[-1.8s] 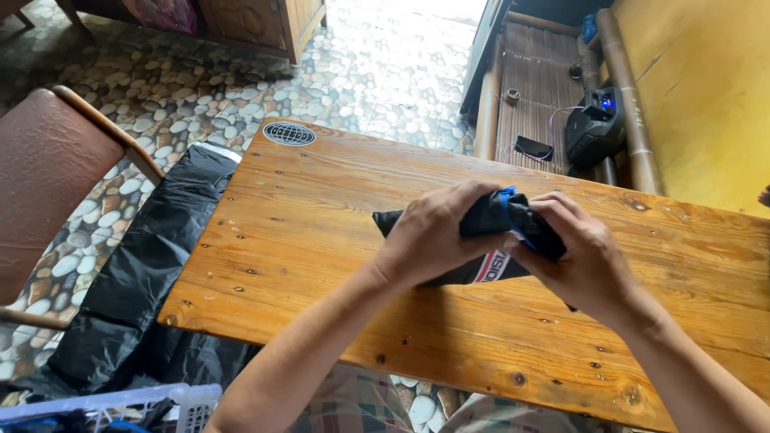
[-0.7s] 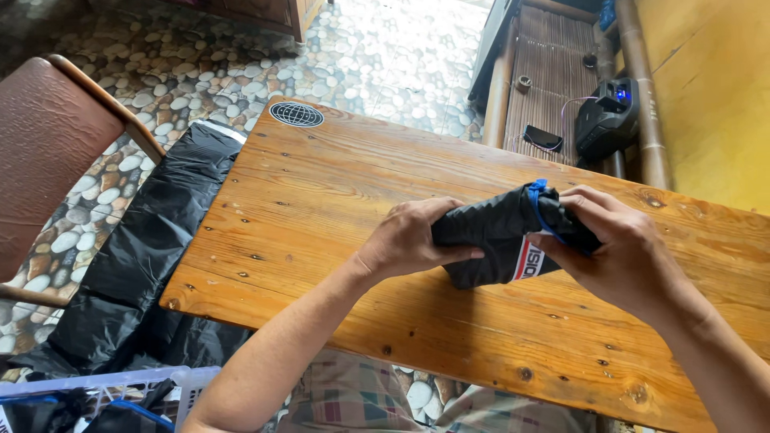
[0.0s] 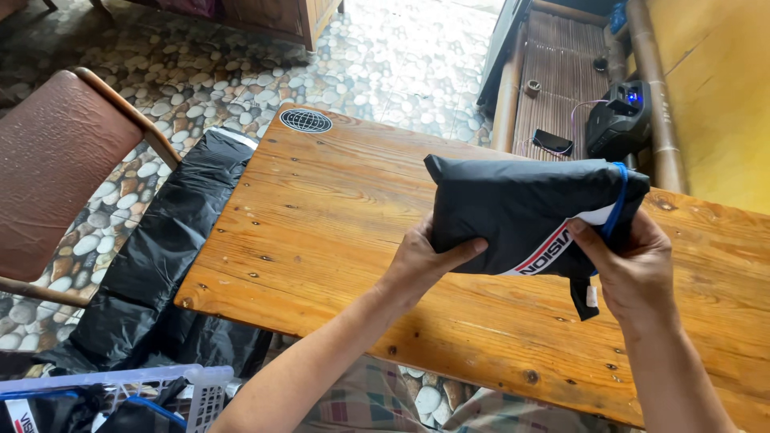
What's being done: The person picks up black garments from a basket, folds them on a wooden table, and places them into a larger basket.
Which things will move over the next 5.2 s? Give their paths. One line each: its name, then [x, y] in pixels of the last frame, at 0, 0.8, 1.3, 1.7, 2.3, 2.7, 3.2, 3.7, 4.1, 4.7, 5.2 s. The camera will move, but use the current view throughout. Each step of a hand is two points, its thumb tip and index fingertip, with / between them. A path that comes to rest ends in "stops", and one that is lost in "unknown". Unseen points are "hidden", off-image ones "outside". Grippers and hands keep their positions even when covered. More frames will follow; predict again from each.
black VISION pouch with blue zipper: [529, 216] [544, 268] [525, 247] [515, 247] [529, 245] [554, 245] [546, 241] [534, 246] [541, 243] [537, 239] [532, 242]
left hand: [482, 244]/[473, 220] [507, 291]/[515, 245] [505, 257]/[502, 213] [509, 249]/[493, 223] [514, 249]/[512, 196] [521, 234]/[519, 221] [516, 227]/[524, 203] [510, 220]/[507, 215] [522, 240]/[512, 209] [527, 238]/[507, 213] [513, 232]/[511, 206]
right hand: [577, 227]/[591, 205] [582, 269]/[584, 246] [613, 264]/[678, 226] [519, 282]/[539, 255] [527, 282]/[543, 258] [642, 293]/[702, 241] [582, 245]/[577, 242] [583, 243]/[573, 247] [579, 233]/[569, 238] [547, 265]/[558, 238] [548, 255]/[558, 235]

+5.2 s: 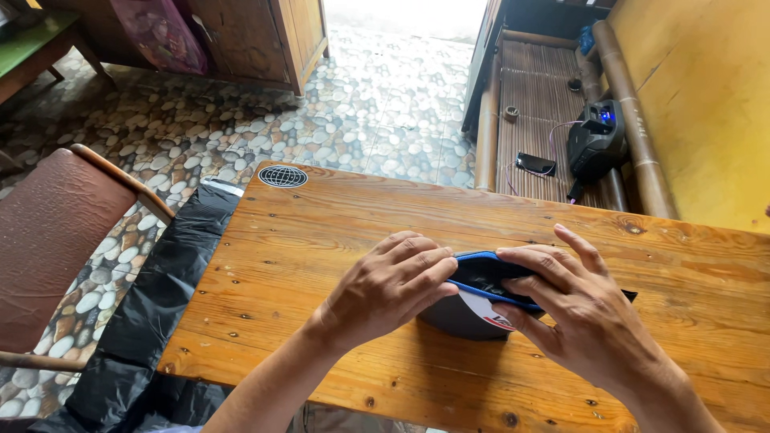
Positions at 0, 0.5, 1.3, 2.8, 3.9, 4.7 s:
black VISION pouch with blue zipper: [478, 297] [474, 296] [472, 297] [463, 296] stops
left hand: [457, 290]/[452, 267] [456, 289]/[449, 268] [456, 283]/[442, 275] [458, 268]/[442, 266] [448, 283]/[440, 262] [452, 271]/[438, 267]
right hand: [497, 308]/[503, 288] [496, 311]/[500, 285] [480, 290]/[478, 274] [472, 279]/[469, 253] [473, 273]/[472, 269] [464, 273]/[461, 259]

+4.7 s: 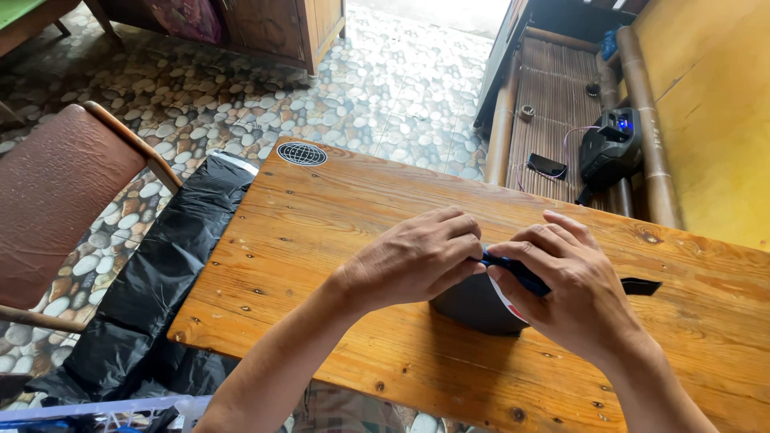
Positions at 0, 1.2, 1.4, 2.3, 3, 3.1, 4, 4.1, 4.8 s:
black VISION pouch with blue zipper: [486, 290] [483, 290] [485, 292] [483, 292] [478, 288] [478, 289] [498, 273] [495, 277] [481, 283]
left hand: [484, 263]/[469, 259] [479, 267]/[473, 248] [481, 267]/[472, 249] [483, 265]/[474, 256] [483, 260]/[466, 255] [480, 259]/[476, 252] [471, 298]/[474, 257] [469, 297]/[471, 259] [482, 256]/[492, 242]
right hand: [492, 267]/[491, 252] [494, 261]/[492, 257] [494, 262]/[492, 257] [492, 266]/[493, 254] [490, 263]/[493, 256] [492, 262]/[493, 257] [521, 251]/[521, 248] [518, 251]/[519, 246] [504, 259]/[505, 255]

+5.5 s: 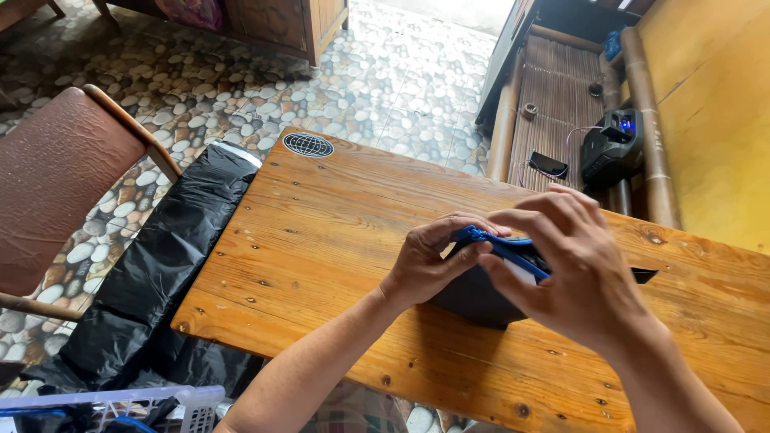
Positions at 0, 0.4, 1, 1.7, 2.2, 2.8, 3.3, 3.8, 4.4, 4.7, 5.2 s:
black VISION pouch with blue zipper: [488, 279] [486, 282] [477, 286] [476, 283] [477, 274] [491, 273] [507, 280] [515, 285] stops
left hand: [486, 249]/[493, 235] [481, 251]/[484, 244] [476, 251]/[482, 232] [474, 252]/[478, 233] [469, 240]/[474, 222] [494, 269]/[506, 233] [530, 279]/[512, 263] [530, 275]/[501, 266] stops
right hand: [481, 261]/[491, 220] [468, 235]/[470, 231] [456, 248]/[459, 238] [470, 232]/[465, 225] [516, 232]/[511, 217] [535, 287]/[535, 255] [543, 295]/[547, 264] [536, 293]/[544, 272] [546, 294]/[549, 279] [548, 291]/[561, 265] [545, 287]/[552, 280]

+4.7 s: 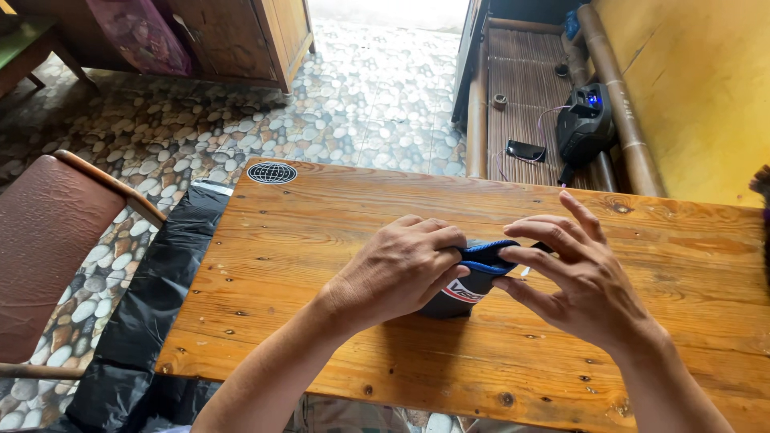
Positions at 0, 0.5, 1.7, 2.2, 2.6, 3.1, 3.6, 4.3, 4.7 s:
black VISION pouch with blue zipper: [461, 281] [464, 281] [453, 285] [448, 286] [439, 283] stops
left hand: [469, 268]/[450, 267] [471, 265]/[449, 268] [466, 266]/[455, 251] [463, 263]/[454, 252] [446, 268]/[440, 248] [442, 266]/[439, 251] [426, 246]/[422, 241] [400, 250]/[413, 248] [401, 245]/[414, 244]
right hand: [496, 281]/[502, 253] [492, 277]/[498, 269] [491, 263]/[492, 260] [473, 265]/[471, 256] [472, 263]/[472, 255] [463, 270]/[466, 246] [458, 264]/[459, 252] stops

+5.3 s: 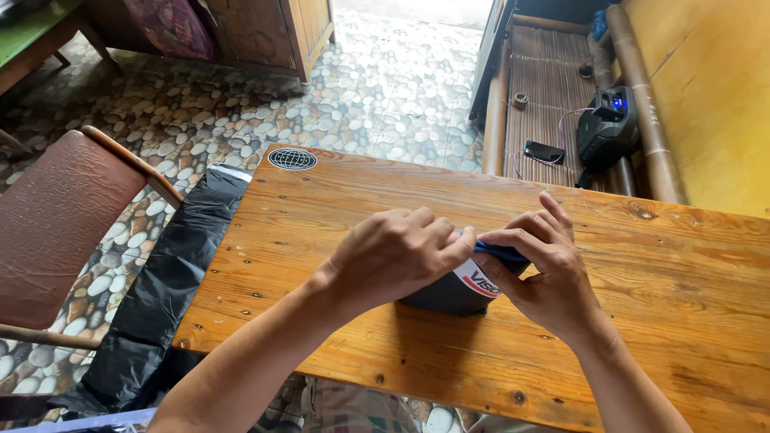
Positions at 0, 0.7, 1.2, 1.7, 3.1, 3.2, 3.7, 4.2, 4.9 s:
black VISION pouch with blue zipper: [457, 277] [467, 275] [472, 274] [473, 275] [468, 279] [464, 275] [498, 262] [488, 221] [483, 227]
left hand: [441, 234]/[464, 235] [477, 229]/[490, 225] [481, 236]/[493, 233] [488, 238]/[503, 237] [523, 241]/[520, 193] [480, 221]/[475, 169] [507, 228]/[488, 217] [463, 193]/[451, 196] [464, 189]/[455, 200]
right hand: [478, 256]/[483, 245] [519, 274]/[531, 247] [522, 269]/[523, 252] [519, 265]/[527, 258] [511, 276]/[525, 204] [517, 262]/[522, 220] [519, 245]/[511, 224] [532, 209]/[525, 204] [516, 211]/[513, 208]

